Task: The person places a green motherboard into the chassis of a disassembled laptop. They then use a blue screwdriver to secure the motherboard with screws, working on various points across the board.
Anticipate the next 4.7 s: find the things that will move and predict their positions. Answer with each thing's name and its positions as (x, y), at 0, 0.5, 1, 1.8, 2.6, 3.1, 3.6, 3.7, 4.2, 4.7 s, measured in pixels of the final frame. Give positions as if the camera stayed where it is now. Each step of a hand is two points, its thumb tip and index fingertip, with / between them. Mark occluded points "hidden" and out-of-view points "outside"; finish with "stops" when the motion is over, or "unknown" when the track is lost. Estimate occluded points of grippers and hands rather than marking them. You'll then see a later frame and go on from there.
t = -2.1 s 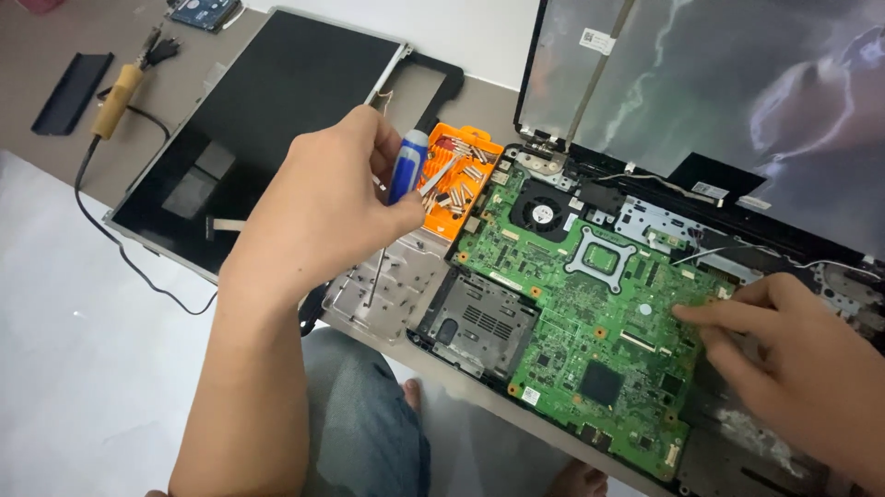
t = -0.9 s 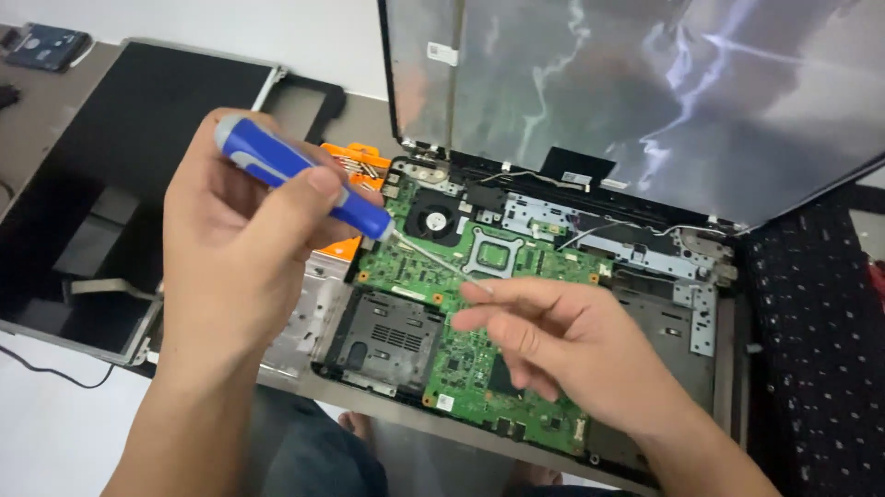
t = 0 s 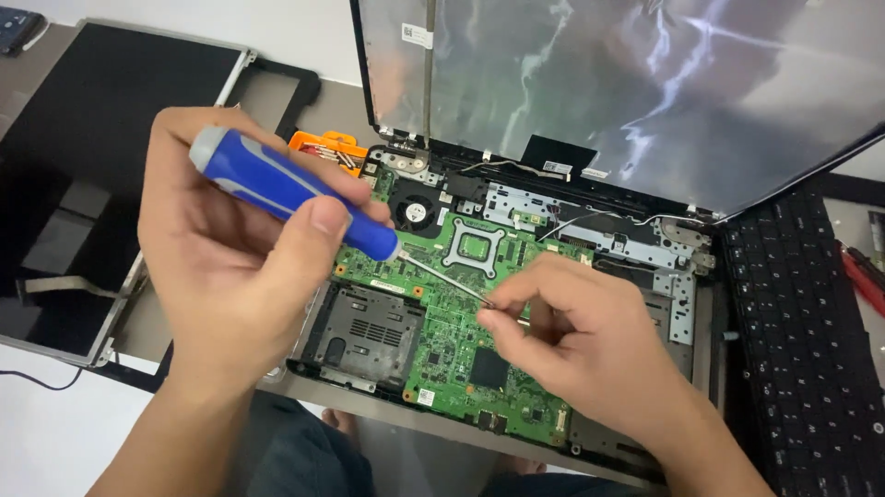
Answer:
blue screwdriver: (311, 200) (321, 205) (346, 219) (393, 242) (467, 215) (443, 135) (447, 143) (453, 149) (424, 132) (407, 124)
small screw: (491, 304) (485, 303) (483, 302) (474, 312) (481, 292) (486, 279) (488, 278) (487, 279) (500, 272) hidden
left hand: (336, 195)/(275, 165) (360, 207)/(294, 161) (387, 228)/(327, 170) (427, 256)/(410, 218) (477, 215)/(430, 200) (440, 212)/(397, 187) (442, 212)/(404, 174) (446, 210)/(408, 169) (441, 214)/(410, 166) (436, 225)/(414, 166)
right hand: (489, 320)/(489, 323) (487, 318)/(493, 327) (486, 317)/(496, 323) (485, 321)/(484, 313) (495, 305)/(498, 300) (494, 293)/(498, 296) (494, 293)/(495, 292) (496, 293)/(496, 292) (501, 290)/(506, 279) (510, 301)/(506, 247)

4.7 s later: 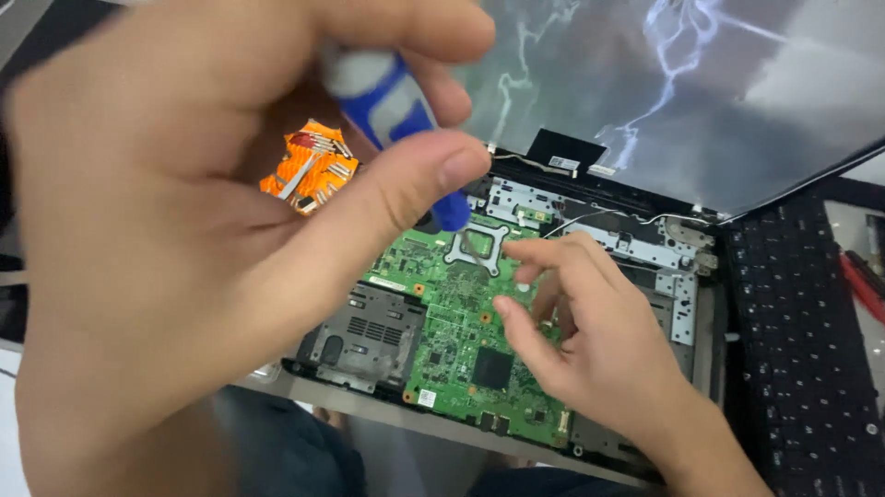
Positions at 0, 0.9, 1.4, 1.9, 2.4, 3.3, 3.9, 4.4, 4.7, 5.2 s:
blue screwdriver: (404, 124) (417, 200) (414, 194) (403, 214) (403, 234) (390, 212) (392, 243) (404, 250) (393, 223) (398, 229)
left hand: (433, 234)/(410, 171) (455, 227)/(445, 184) (451, 225)/(439, 172) (410, 229)/(444, 178) (442, 240)/(461, 196) (391, 233)/(436, 179) (403, 279)/(433, 224) (393, 273)/(425, 249) (431, 226)/(397, 214) (476, 232)/(411, 211)
right hand: (506, 309)/(503, 253) (453, 334)/(455, 288) (453, 333)/(452, 287) (452, 335)/(455, 287) (455, 337)/(457, 290) stops

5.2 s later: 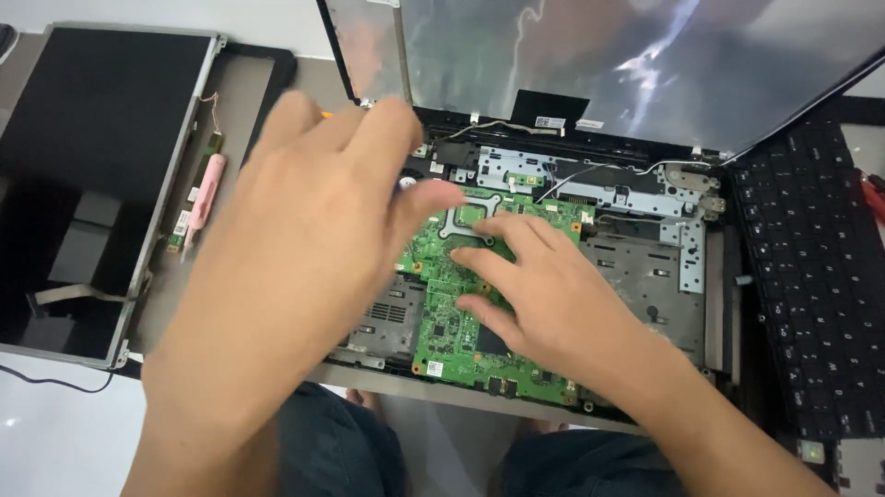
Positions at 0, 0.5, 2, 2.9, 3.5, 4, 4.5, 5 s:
blue screwdriver: (380, 197) (386, 201) (390, 227) (195, 203) (168, 178) (182, 175) (154, 177) (382, 186)
small screw: hidden hidden hidden hidden hidden (232, 284) (240, 278) (486, 288)
left hand: (455, 190)/(388, 177) (455, 196)/(401, 159) (427, 171)/(355, 175) (206, 113)/(223, 103) (182, 128)/(132, 169) (202, 126)/(139, 168) (173, 116)/(99, 183) (461, 146)/(417, 193)
right hand: (462, 304)/(460, 257) (460, 305)/(457, 259) (462, 306)/(456, 258) (466, 312)/(456, 261) (488, 306)/(477, 238) (492, 299)/(487, 240) (492, 292)/(484, 238) (498, 329)/(482, 289)

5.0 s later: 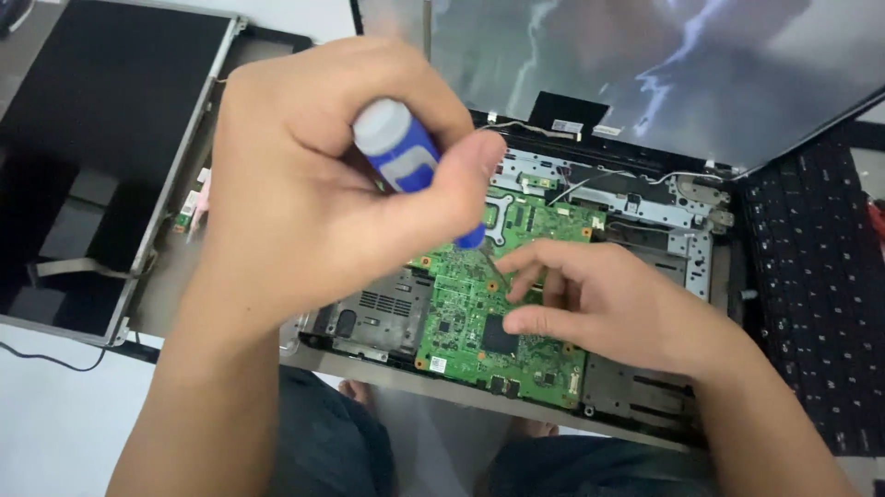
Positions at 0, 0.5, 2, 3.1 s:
blue screwdriver: (419, 173) (401, 153) (533, 151) (696, 399)
small screw: (505, 282) (514, 259) (508, 263) hidden
left hand: (498, 139)/(453, 181) (493, 103)/(451, 145) (601, 232)/(563, 197) (712, 431)/(741, 395)
right hand: (506, 326)/(491, 286) (512, 274)/(508, 282) (512, 276)/(516, 274) (566, 302)/(534, 236)

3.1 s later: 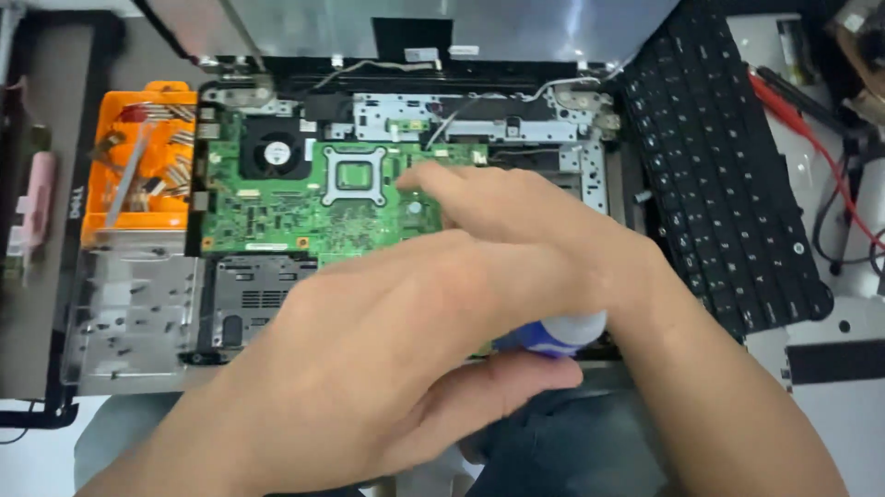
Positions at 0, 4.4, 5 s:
left hand: (558, 367)/(588, 319) (617, 381)/(668, 327) (625, 374)/(675, 321)
right hand: (440, 253)/(403, 187) (442, 287)/(424, 204) (439, 299)/(421, 199)

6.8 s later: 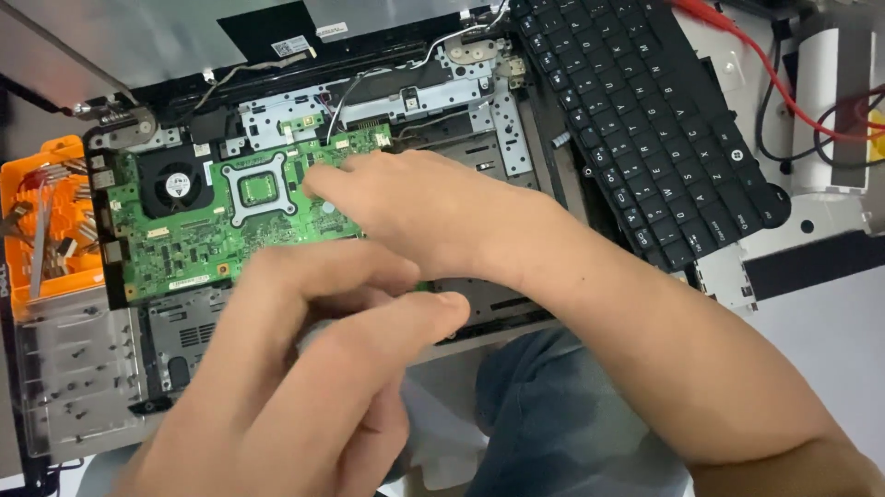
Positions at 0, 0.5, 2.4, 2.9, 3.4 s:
blue screwdriver: (391, 345) (385, 338) hidden hidden outside
left hand: (415, 339)/(464, 270) (419, 324)/(446, 259) unknown
right hand: (369, 247)/(342, 215) (433, 323)/(448, 335) (474, 352)/(465, 338) (450, 338)/(412, 301) (463, 168)/(509, 222)

